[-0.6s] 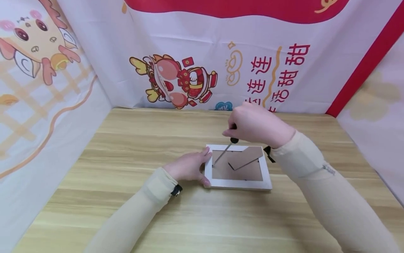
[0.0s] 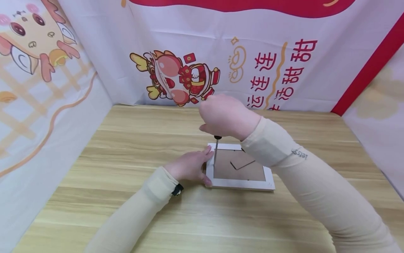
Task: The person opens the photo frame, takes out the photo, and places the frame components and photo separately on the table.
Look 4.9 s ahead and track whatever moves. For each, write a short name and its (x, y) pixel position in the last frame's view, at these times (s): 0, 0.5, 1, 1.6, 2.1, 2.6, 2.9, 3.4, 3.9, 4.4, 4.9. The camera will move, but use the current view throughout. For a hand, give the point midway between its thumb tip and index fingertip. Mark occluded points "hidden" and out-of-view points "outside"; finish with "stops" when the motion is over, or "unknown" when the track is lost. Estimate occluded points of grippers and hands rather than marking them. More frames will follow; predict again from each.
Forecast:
black and yellow screwdriver: (217, 141) (217, 142) (229, 153) hidden hidden (327, 153) (322, 154) (321, 157) (319, 164) stops
right hand: (201, 128) (199, 128) (225, 142) (264, 138) (291, 135) (298, 146) (299, 149) (301, 153) (299, 159) stops

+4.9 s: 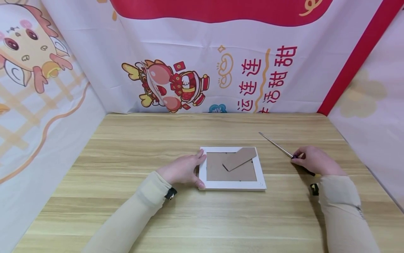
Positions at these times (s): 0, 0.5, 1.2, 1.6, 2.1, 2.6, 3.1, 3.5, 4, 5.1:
black and yellow screwdriver: (292, 157) (302, 160) stops
right hand: (289, 160) (286, 153) (260, 179) (257, 185) (258, 180) (257, 156) (248, 146) (239, 141) (236, 145) (287, 154)

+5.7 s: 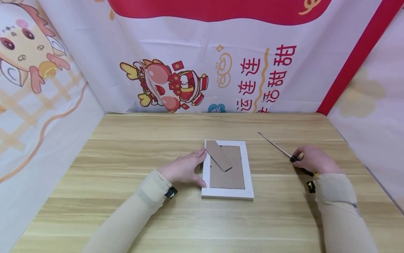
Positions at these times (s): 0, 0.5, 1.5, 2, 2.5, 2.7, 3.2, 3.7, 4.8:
black and yellow screwdriver: (291, 157) (288, 144) (256, 157) (253, 158) (253, 158) (252, 158) (251, 158) (226, 149) (222, 172)
right hand: (290, 162) (290, 147) (260, 163) (257, 166) (257, 167) (256, 166) (256, 166) (245, 154) (252, 163)

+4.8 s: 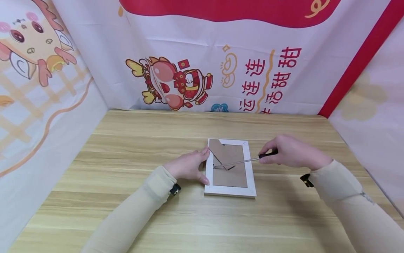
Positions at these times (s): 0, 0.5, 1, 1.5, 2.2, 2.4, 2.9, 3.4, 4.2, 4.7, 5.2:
black and yellow screwdriver: (258, 157) (258, 156) (248, 147) (231, 145) (243, 145) (257, 152) (260, 161) (257, 158) (229, 146) (218, 146) (229, 144)
right hand: (256, 162) (255, 160) (246, 154) (231, 144) (243, 151) (254, 156) (257, 164) (254, 164) (229, 143) (214, 140) unknown

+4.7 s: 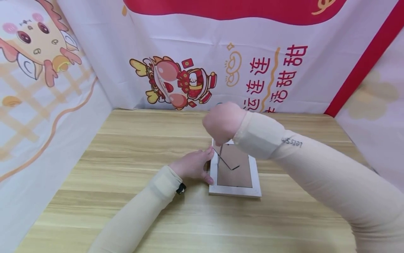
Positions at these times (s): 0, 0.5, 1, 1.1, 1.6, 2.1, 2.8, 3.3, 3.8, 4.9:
black and yellow screwdriver: (222, 145) (234, 144) (246, 143) (247, 146) (234, 145) (219, 141) (220, 143) (248, 129) (281, 132) (296, 148)

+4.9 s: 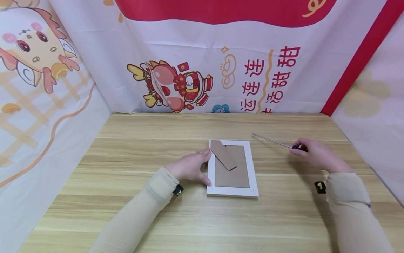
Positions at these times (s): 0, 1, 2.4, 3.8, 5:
white photo frame: (231, 168) (231, 168) (232, 168) (231, 159) (235, 166)
left hand: (210, 167) (209, 167) (207, 149) (206, 152) (208, 179)
right hand: (288, 151) (287, 152) (253, 192) (258, 166) (249, 146)

